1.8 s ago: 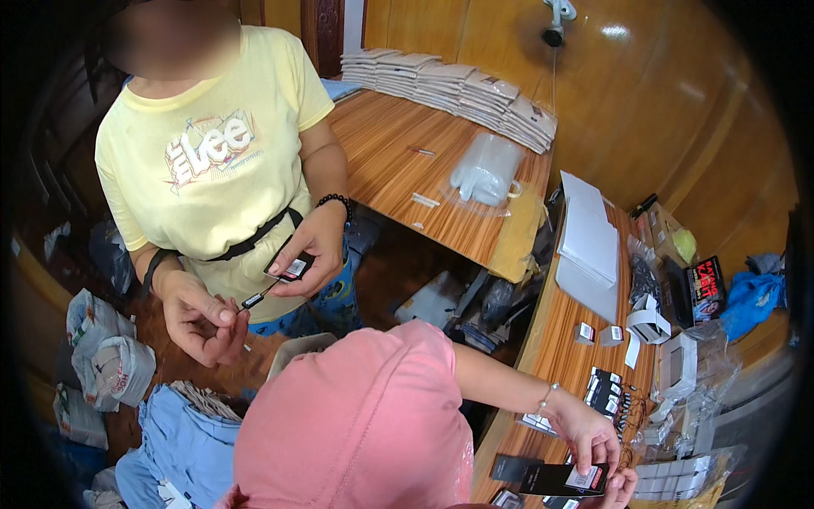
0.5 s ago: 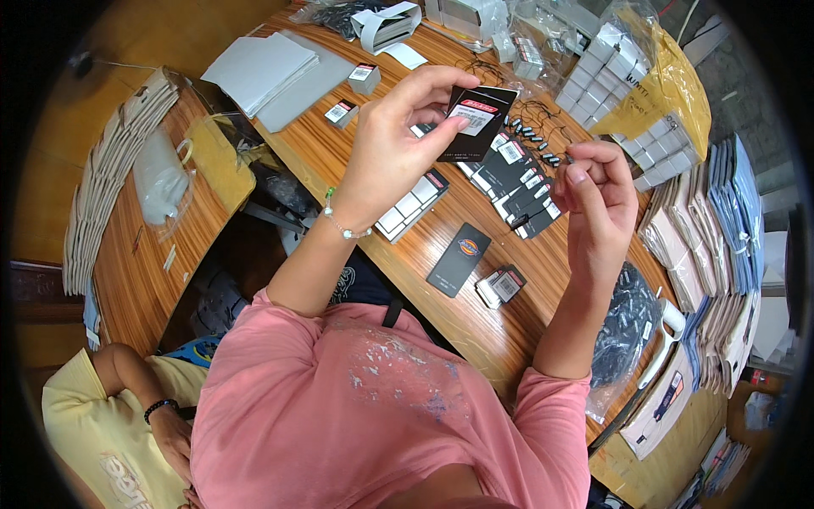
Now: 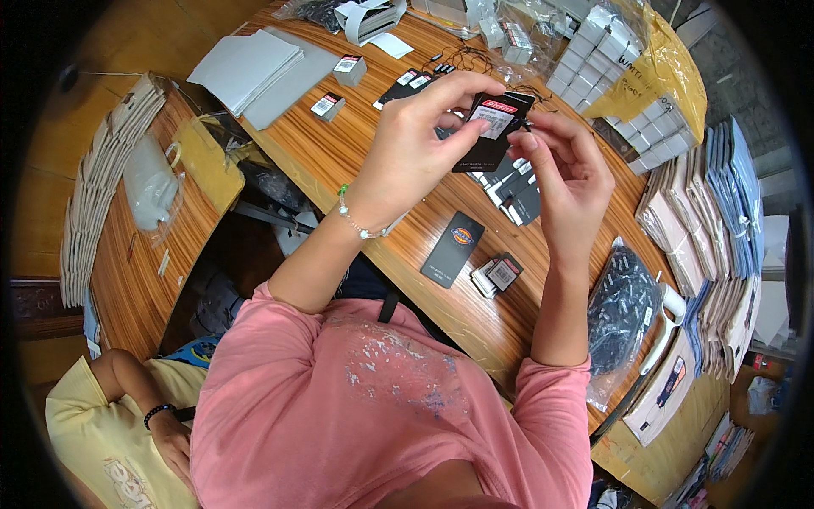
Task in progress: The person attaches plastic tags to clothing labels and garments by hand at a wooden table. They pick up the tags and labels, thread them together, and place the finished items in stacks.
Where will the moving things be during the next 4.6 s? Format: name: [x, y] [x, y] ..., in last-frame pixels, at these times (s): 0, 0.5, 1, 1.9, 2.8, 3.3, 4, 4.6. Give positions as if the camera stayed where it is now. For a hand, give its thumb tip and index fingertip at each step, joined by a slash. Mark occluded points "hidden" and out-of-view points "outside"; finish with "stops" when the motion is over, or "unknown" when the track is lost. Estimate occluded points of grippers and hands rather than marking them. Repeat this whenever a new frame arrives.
black folded hang tag: [493, 132] [518, 125] [523, 123] [528, 115] [546, 219] [518, 201] [493, 212] [514, 211]
black string seal fastener: [521, 143] [520, 162] [518, 164] [538, 148] [564, 173] [558, 170] [510, 177] [538, 147]
long black and white label: [400, 199] [400, 199] [400, 199] [400, 199] [400, 199] [402, 191] [450, 159] [516, 151]
left hand: [486, 127]/[494, 88] [509, 134]/[513, 108] [507, 138]/[517, 114] [504, 136]/[526, 127] [474, 176]/[499, 137] [411, 184]/[429, 152] [457, 135]/[458, 113] [506, 152]/[518, 138]
right hand: [529, 138]/[531, 123] [538, 137]/[547, 136] [535, 131]/[538, 133] [542, 133]/[545, 114] [655, 169]/[644, 150] [631, 163]/[621, 147] [525, 163]/[535, 138] [534, 161]/[555, 140]

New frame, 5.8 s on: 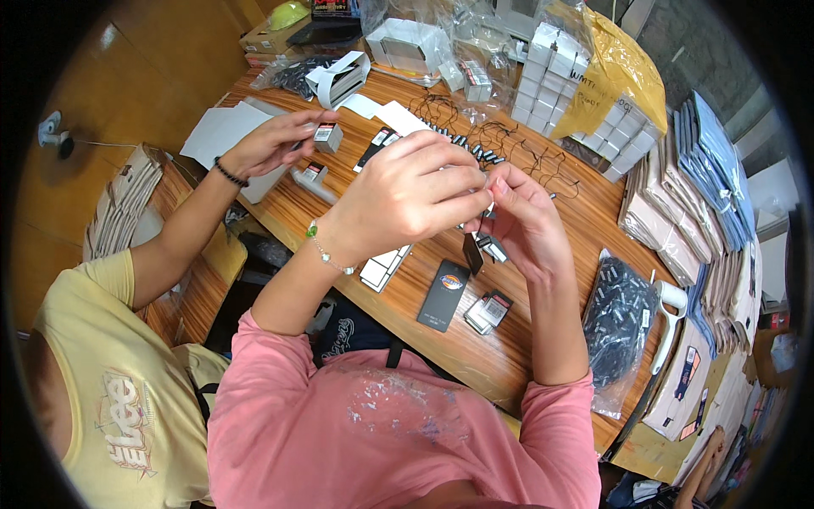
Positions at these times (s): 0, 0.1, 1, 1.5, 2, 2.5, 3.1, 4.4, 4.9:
black folded hang tag: [472, 253] [469, 259] [496, 245] [486, 257] [501, 233] [456, 204] [458, 220] [462, 225] [436, 215]
black string seal fastener: [488, 210] [489, 211] [486, 241] [489, 227] [480, 214] [449, 161] [437, 154] [478, 170] [454, 163]
long black and white label: hidden hidden [461, 229] [456, 275] [506, 240] [464, 218] [462, 234] hidden hidden
left hand: [463, 206]/[483, 195] [463, 204]/[485, 192] [475, 206]/[487, 186] [504, 242]/[514, 200] [488, 229]/[484, 208] [454, 173]/[456, 149] [449, 164]/[451, 149] [477, 183]/[468, 160] [456, 177]/[446, 163]
right hand: [500, 181]/[491, 187] [501, 175]/[492, 182] [596, 164]/[578, 156] [593, 173]/[589, 150] [599, 178]/[593, 156] [533, 171]/[526, 162] [533, 165]/[525, 156] [500, 192]/[512, 179] [491, 172]/[514, 163]

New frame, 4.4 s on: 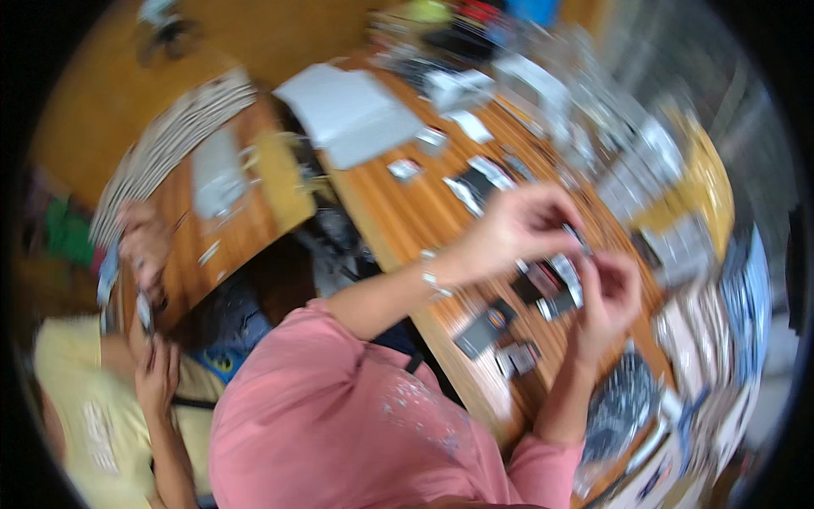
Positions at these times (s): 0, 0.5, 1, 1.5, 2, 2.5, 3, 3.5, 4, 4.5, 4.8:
black folded hang tag: [544, 279] [517, 259] [519, 281] [516, 290] [525, 306] [517, 309] [517, 303] [497, 321] [505, 324] [512, 330] [502, 326]
black string seal fastener: [576, 238] [552, 221] [556, 227] [561, 242] [554, 265] [554, 264] [568, 261] [551, 285] stops
left hand: [574, 249]/[574, 227] [557, 236]/[552, 220] [547, 238]/[552, 227] [551, 257]/[557, 245] [538, 276]/[545, 266] [541, 278]/[548, 262] [556, 265]/[557, 250] [554, 278]/[556, 264] [551, 278]/[554, 264] [549, 278]/[550, 268] [547, 282]/[547, 273]
right hand: [584, 263]/[597, 256] [575, 240]/[597, 240] [573, 243]/[592, 241] [568, 251]/[586, 249] [557, 262]/[576, 263] [561, 266]/[580, 259] [572, 272]/[591, 253] [563, 299]/[576, 252] [562, 294]/[571, 260] stops

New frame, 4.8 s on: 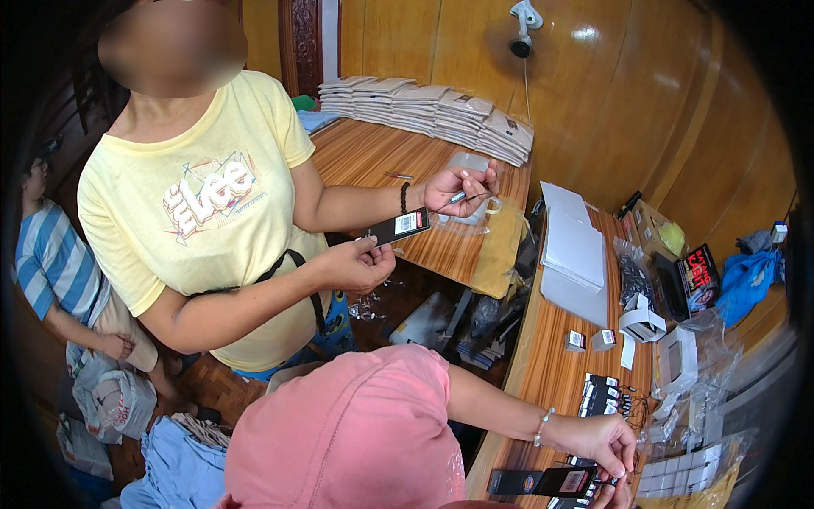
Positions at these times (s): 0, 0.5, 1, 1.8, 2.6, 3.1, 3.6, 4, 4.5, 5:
black folded hang tag: [565, 482] [571, 474] [590, 456] [588, 464] [579, 465] [586, 464] [594, 472] stops
black string seal fastener: [612, 480] [613, 473] [617, 454] [623, 453] [624, 454] [623, 454] [624, 461] stops
left hand: [620, 476]/[622, 472] [617, 472]/[625, 467] [621, 454]/[627, 450] [629, 451]/[634, 448] [631, 449]/[635, 446] [628, 450]/[634, 446] [626, 457]/[633, 453] [634, 453]/[640, 449] [634, 452]/[638, 450] [630, 458]/[639, 450]
right hand: [608, 489]/[626, 478] [607, 479]/[614, 470] [603, 461]/[607, 458] [611, 462]/[612, 463] [610, 462]/[610, 464] [613, 463]/[616, 461] [611, 466]/[613, 468] [617, 470]/[621, 468] [625, 477]/[634, 470] [621, 473]/[625, 470]

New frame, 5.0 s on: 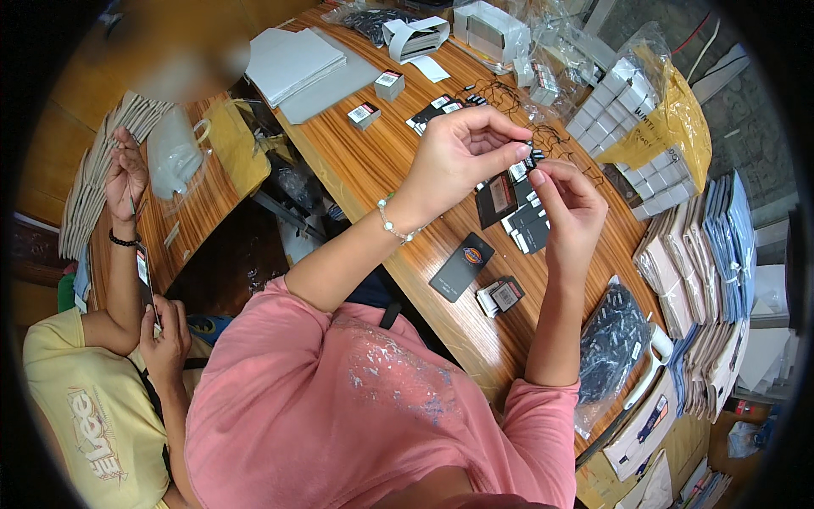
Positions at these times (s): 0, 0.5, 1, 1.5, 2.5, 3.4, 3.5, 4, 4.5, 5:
black folded hang tag: [497, 199] [499, 221] [488, 230] [485, 223] [479, 249] [477, 232] [479, 224] [471, 239] [464, 230] [488, 226]
black string seal fastener: [529, 155] [520, 167] [513, 185] [513, 203] [492, 207] [495, 193] [495, 192] [490, 197] [494, 178] [512, 178]
left hand: [522, 155]/[522, 136] [514, 170]/[522, 156] [502, 187]/[512, 172] [500, 202]/[497, 190] [487, 225]/[496, 204] [492, 207]/[502, 186] [493, 205]/[501, 184] [485, 208]/[492, 193] [486, 201]/[492, 184] [506, 202]/[509, 185]
right hand: [534, 175]/[537, 168] [530, 182]/[531, 179] [524, 200]/[532, 193] [518, 218]/[535, 208] [511, 221]/[509, 217] [511, 210]/[509, 203] [512, 208]/[509, 205] [504, 214]/[505, 213] [509, 187]/[509, 191] [526, 189]/[527, 192]

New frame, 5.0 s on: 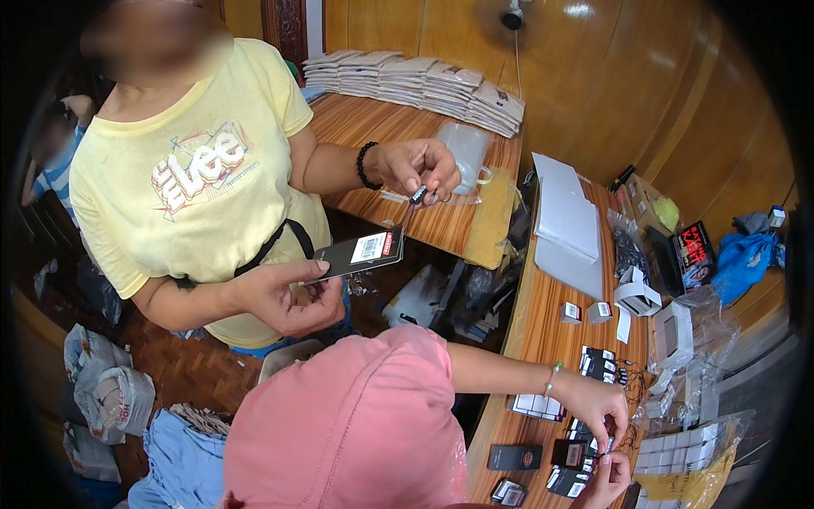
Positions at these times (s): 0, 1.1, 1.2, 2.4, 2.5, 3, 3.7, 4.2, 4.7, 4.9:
black folded hang tag: [571, 454] [571, 447] [575, 449] [582, 451] [582, 446] [571, 456] [572, 453] [583, 448] [581, 448] [586, 464]
black string seal fastener: [609, 444] [608, 437] [610, 440] [609, 433] [608, 435] [604, 438] [603, 437] [606, 436] [605, 437] [629, 450]
left hand: [598, 453]/[606, 446] [605, 445]/[614, 443] [606, 443]/[615, 442] [604, 436]/[615, 432] [604, 437]/[614, 432] [600, 440]/[610, 436] [600, 441]/[609, 435] [600, 437]/[610, 432] [599, 438]/[608, 435] [607, 406]/[611, 407]
right hand: [606, 456]/[604, 457] [602, 461]/[608, 459] [604, 461]/[610, 459] [603, 450]/[603, 447] [603, 449]/[602, 447] [600, 453]/[600, 451] [602, 453]/[600, 451] [605, 451]/[601, 449] [607, 442]/[606, 438] [623, 456]/[630, 447]

